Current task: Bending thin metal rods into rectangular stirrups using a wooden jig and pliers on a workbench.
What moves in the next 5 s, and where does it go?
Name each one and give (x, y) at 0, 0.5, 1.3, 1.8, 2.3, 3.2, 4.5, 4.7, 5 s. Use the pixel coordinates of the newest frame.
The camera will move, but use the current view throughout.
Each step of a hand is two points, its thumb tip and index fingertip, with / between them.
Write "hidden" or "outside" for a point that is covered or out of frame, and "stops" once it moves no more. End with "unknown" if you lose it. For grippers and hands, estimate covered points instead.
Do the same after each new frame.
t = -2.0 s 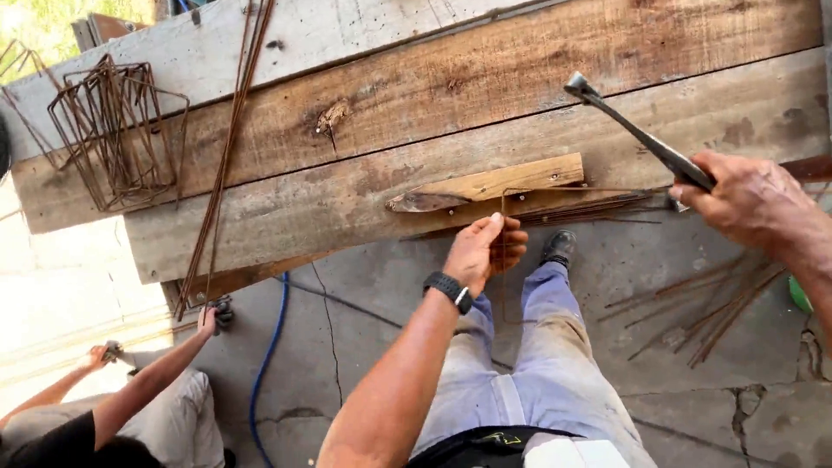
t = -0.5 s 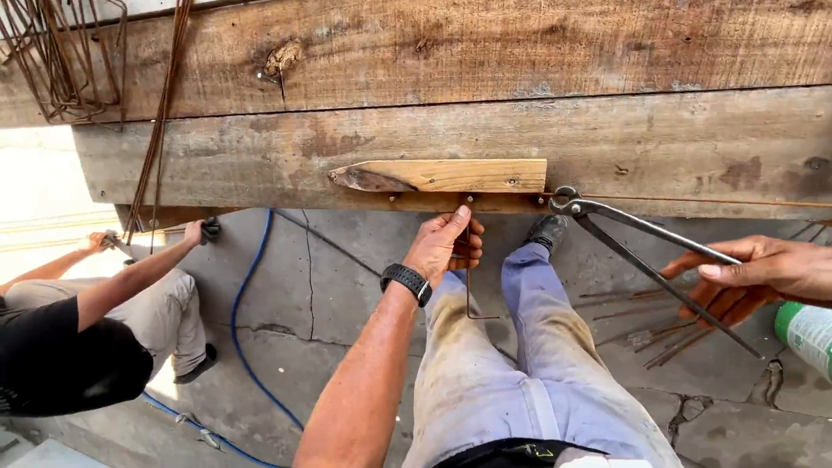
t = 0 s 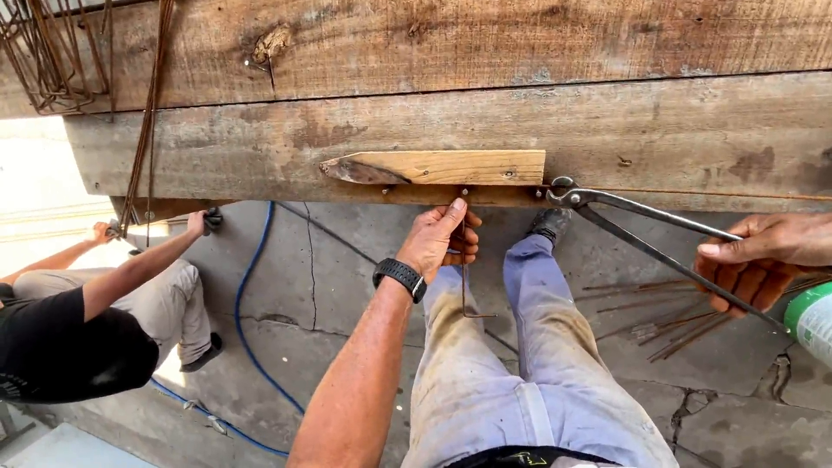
long steel pincers: (650, 234) (624, 257) (550, 282) (542, 277) (511, 270) (513, 273) (540, 280) stops
right hand: (691, 281)/(694, 277) (644, 338)/(665, 324) (550, 348)/(525, 345) (521, 356)/(506, 360) (470, 338)/(456, 328) (467, 333)/(453, 333) (521, 338)/(509, 357) (531, 340)/(521, 361) (535, 343)/(519, 354)

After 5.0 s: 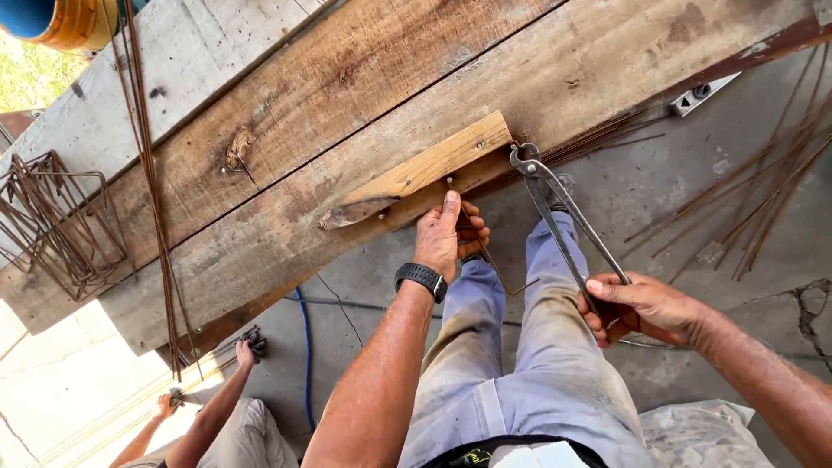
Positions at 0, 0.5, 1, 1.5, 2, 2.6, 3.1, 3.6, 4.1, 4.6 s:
long steel pincers: (564, 224) (621, 213) (615, 208) (635, 126) outside (600, 13) stops
thin rusty metal rod: (512, 143) (515, 144) (510, 143) (434, 91) (284, 8) outside (319, 22) (330, 75) (399, 198) (385, 235)
left hand: (454, 193)/(474, 214) (454, 190)/(479, 217) (477, 218)/(484, 229) (393, 175)/(416, 161) (271, 136)/(363, 165) (223, 70)/(293, 130) (236, 90)/(298, 179) (250, 148)/(333, 197) (321, 267)/(349, 262) (383, 243)/(412, 255)
right hand: (589, 288)/(581, 309) (615, 290)/(610, 286) (583, 292)/(590, 285) (620, 250)/(622, 242) (560, 32)/outside outside/(409, 69) outside/(438, 85) outside/(433, 123) (489, 189)/(510, 194) (531, 130)/(533, 121)

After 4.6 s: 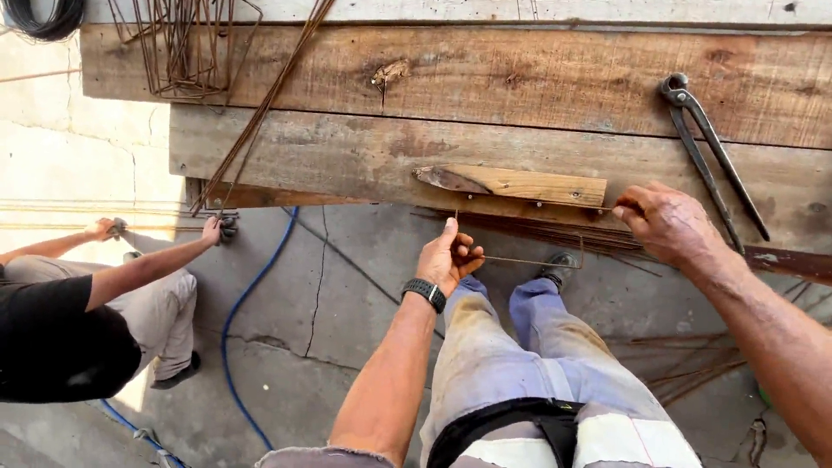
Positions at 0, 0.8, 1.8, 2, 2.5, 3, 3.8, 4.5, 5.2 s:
long steel pincers: (711, 159) (708, 155) (703, 269) (702, 261) (687, 259) (676, 269) (593, 287) (591, 289) (569, 277)
thin rusty metal rod: (458, 212) (471, 196) (471, 195) (469, 197) (468, 198) (476, 195) (504, 254) stops
left hand: (453, 217)/(468, 239) (465, 196)/(491, 227) stops
right hand: (619, 208)/(621, 203) (725, 258)/(747, 205) (740, 303)/(703, 305) (742, 293)/(703, 295) (731, 287)/(719, 309) (701, 339)/(718, 327) (552, 344)/(555, 343) (557, 345)/(551, 344) (505, 318)/(503, 316)

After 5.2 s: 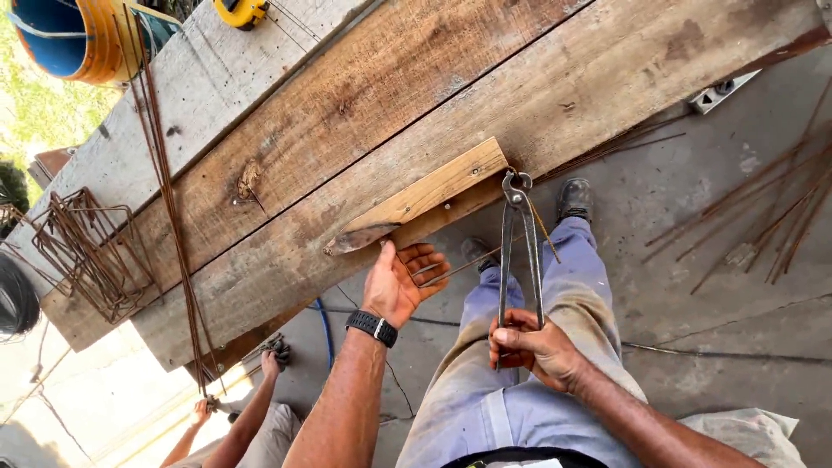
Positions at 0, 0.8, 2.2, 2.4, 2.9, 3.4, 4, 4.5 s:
long steel pincers: (521, 260) (531, 264) (505, 137) (496, 130) (473, 103) (467, 105) (464, 95) (466, 103)
thin rusty metal rod: (462, 268) (463, 266) (481, 205) (486, 204) (508, 251) (501, 246) (509, 248) (508, 246)
left hand: (387, 241)/(430, 249) (387, 240)/(428, 247) (431, 232)/(459, 247) (448, 233)/(467, 255) (449, 222)/(473, 235) (447, 225)/(470, 237) (452, 217)/(474, 228) (452, 216)/(478, 228)
right hand: (494, 335)/(494, 332) (526, 339)/(505, 315) (550, 202)/(564, 209) (549, 188)/(566, 193) (527, 157)/(538, 149) (517, 162)/(540, 141) (515, 164)/(528, 140) (521, 158)/(534, 132)

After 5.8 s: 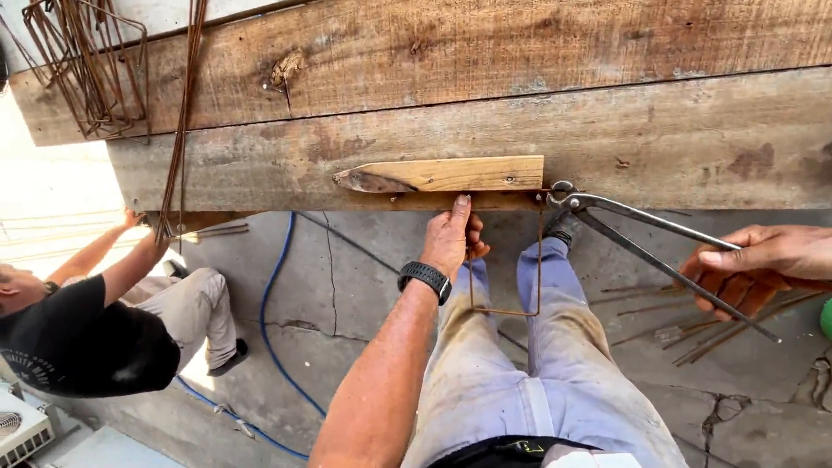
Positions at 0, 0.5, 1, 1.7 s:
long steel pincers: (657, 244) (625, 266) (522, 275) (602, 273)
right hand: (700, 260)/(680, 281) (649, 344)/(642, 326) (476, 332)/(481, 324) (620, 319)/(598, 331)

